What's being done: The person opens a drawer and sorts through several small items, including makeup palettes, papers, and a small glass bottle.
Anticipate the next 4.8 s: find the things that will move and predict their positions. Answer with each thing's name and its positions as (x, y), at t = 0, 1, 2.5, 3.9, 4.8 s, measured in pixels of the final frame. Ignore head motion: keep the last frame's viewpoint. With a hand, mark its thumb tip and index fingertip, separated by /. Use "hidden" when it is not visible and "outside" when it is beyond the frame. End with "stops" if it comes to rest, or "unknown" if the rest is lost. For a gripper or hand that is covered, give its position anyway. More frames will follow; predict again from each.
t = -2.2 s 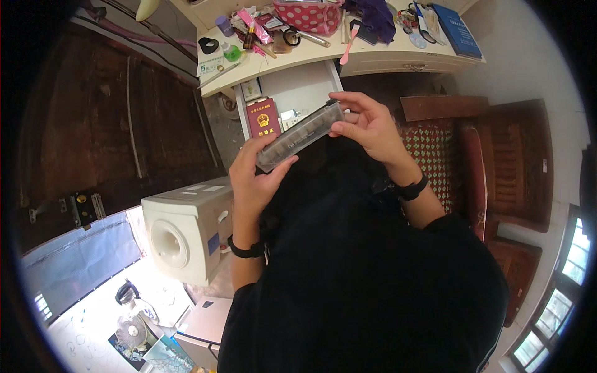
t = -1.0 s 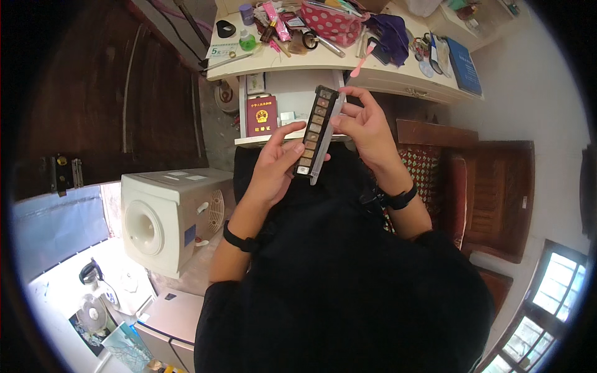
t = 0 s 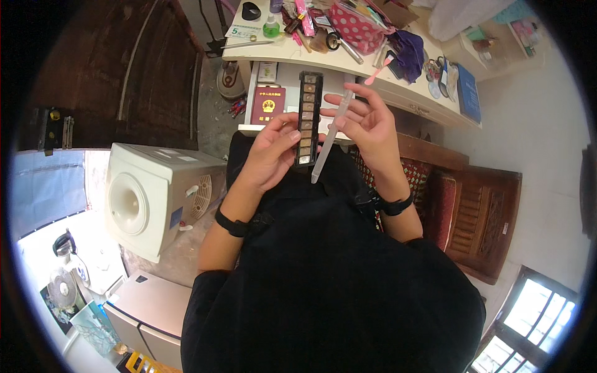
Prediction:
black eyeshadow palette: (308, 118) (310, 125) (329, 132) (319, 126) (331, 144)
clear plastic palette lid: (332, 135) (340, 136) (332, 140) (319, 125) (330, 135)
left hand: (297, 130)/(303, 115) (298, 141)/(304, 122) (320, 160)/(319, 137) (307, 144)/(299, 118) (317, 150)/(318, 134)
right hand: (339, 118)/(346, 87) (353, 116)/(345, 78) (334, 126)/(341, 88) (342, 109)/(347, 93) (359, 136)/(355, 124)

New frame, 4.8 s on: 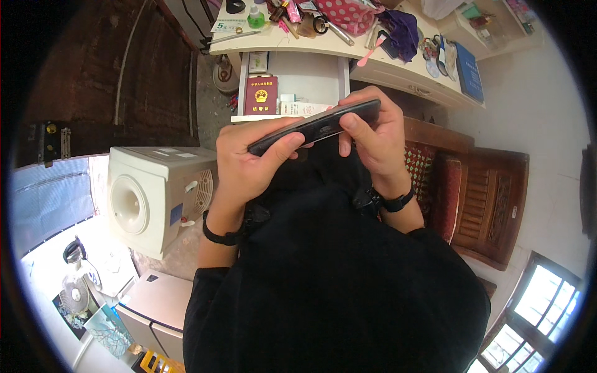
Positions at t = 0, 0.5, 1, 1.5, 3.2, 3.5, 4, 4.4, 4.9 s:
black eyeshadow palette: (315, 128) (313, 121) (312, 114) (314, 112) (314, 120) (315, 123) (324, 121) stops
clear plastic palette lid: (312, 117) (312, 114) (312, 110) (314, 110) (318, 129) (320, 136) (327, 137) (329, 138) hidden
left hand: (300, 135)/(301, 119) (298, 130)/(297, 108) (299, 134)/(294, 113) (302, 135)/(297, 114) (294, 144)/(282, 126) (297, 148)/(286, 125) (299, 146)/(284, 117) (300, 146)/(286, 124) (301, 146)/(296, 134)
right hand: (344, 117)/(340, 104) (340, 113)/(340, 91) (333, 112)/(346, 65) (330, 119)/(351, 62) (337, 128)/(346, 92) (345, 131)/(350, 93) (350, 138)/(365, 94) (350, 140)/(379, 78) (345, 139)/(376, 75)

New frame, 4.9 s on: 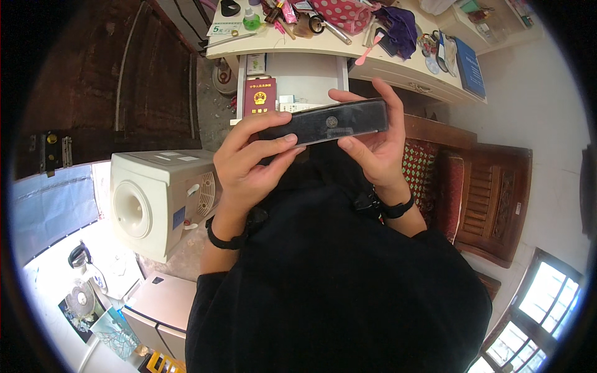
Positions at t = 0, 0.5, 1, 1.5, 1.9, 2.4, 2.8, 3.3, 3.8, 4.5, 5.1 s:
black eyeshadow palette: (323, 123) (317, 118) (313, 116) (317, 55) outside outside stops
light pink cosmetic spatula: (368, 49) (368, 49) (368, 49) (368, 49) (368, 49) (368, 49) (368, 49) (382, 38) (376, 33) (365, 39) (365, 39)
round black-rimmed compact: (316, 23) (316, 23) (316, 23) (316, 23) (316, 23) (316, 23) (316, 23) (316, 23) (316, 23) (317, 24) (329, 29)
left hand: (299, 149)/(293, 138) (296, 141)/(296, 137) (292, 141)/(288, 136) (283, 104)/(277, 94) (288, 113)/(277, 108) (286, 114)/(277, 110) (285, 115)/(276, 111) (280, 114)/(274, 108) (280, 122)/(276, 113) (280, 121)/(273, 105) (282, 118)/(277, 104)
right hand: (342, 142)/(372, 75) (331, 125)/(357, 76) (348, 106)/(350, 79) (349, 61)/(346, 59) outside outside (273, 31)/(270, 22) (358, 51)/(364, 45) (342, 48)/(350, 40) (297, 33)/(305, 24) (326, 33)/(321, 34)

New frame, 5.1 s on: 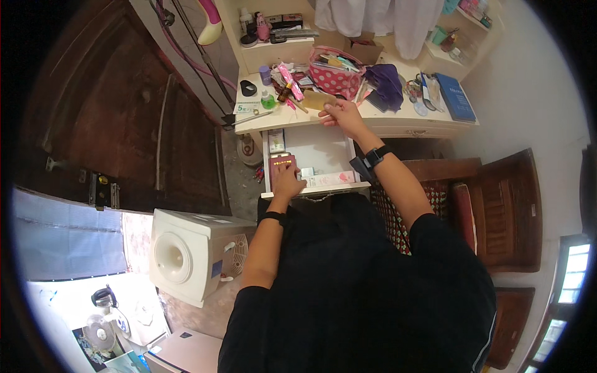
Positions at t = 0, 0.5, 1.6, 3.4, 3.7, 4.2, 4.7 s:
flat yellow translucent scraper: (317, 101) (310, 153) (296, 166) (315, 152) (324, 163) (321, 171) (319, 171)
small amber translucent scraper: hidden (312, 99) (312, 99) (322, 155) hidden hidden hidden
left hand: (303, 183)/(297, 170) (295, 162)/(295, 162) (283, 162)/(288, 164) (295, 156)/(291, 148) (301, 171)/(301, 164) (305, 180)/(309, 171) (315, 181)/(313, 173)
right hand: (327, 104)/(324, 105) (318, 149)/(316, 156) (312, 137)/(316, 117) (325, 152)/(323, 145) (330, 164)/(331, 153) (333, 169)/(332, 169) (322, 166)/(327, 171)

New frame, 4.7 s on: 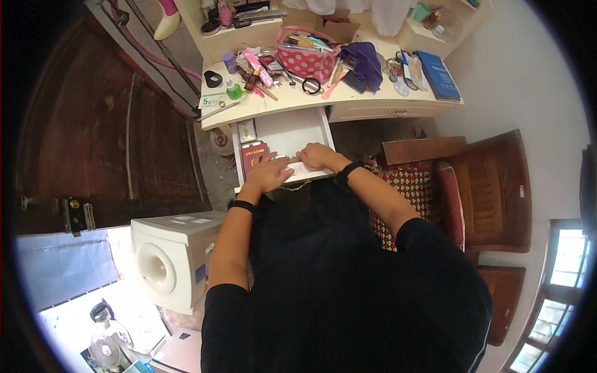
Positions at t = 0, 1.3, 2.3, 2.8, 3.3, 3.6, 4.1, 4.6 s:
small dark red and white packet: (272, 65) (273, 63) (273, 124) (263, 126) hidden hidden hidden hidden
long bright pink packet: (257, 68) (257, 68) (257, 68) (257, 68) (257, 68) (254, 65) (276, 67) (296, 143)
left hand: (291, 171)/(289, 162) (290, 172)/(281, 158) (289, 169)/(279, 158) (287, 176)/(275, 162) (287, 174)/(278, 164) (285, 171)/(275, 164) (287, 169)/(278, 162) (281, 161)/(268, 148)
right hand: (297, 154)/(304, 158) (273, 68)/(273, 63) (276, 127)/(276, 127) (261, 139)/(262, 135) (259, 116)/(262, 114) (264, 82)/(271, 77) (290, 75)/(291, 81) (315, 137)/(313, 137)

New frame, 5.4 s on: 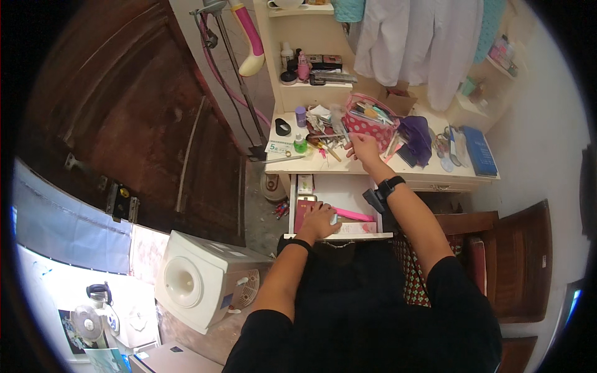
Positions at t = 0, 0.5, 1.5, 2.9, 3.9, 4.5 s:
slim dark cosmetic tube: (326, 136) (326, 139) hidden (331, 242) (335, 243) (336, 243)
amber glass bottle with gold cap: (315, 142) (315, 142) (329, 148) (357, 229) stops
left hand: (340, 225)/(333, 211) (341, 224)/(332, 215) (333, 217)/(327, 206) (355, 241)/(350, 221) stops
right hand: (350, 136)/(347, 142) (324, 143)/(335, 129) (339, 149)/(344, 149) (378, 222)/(379, 225) (381, 216)/(380, 223) (383, 215)/(382, 231)

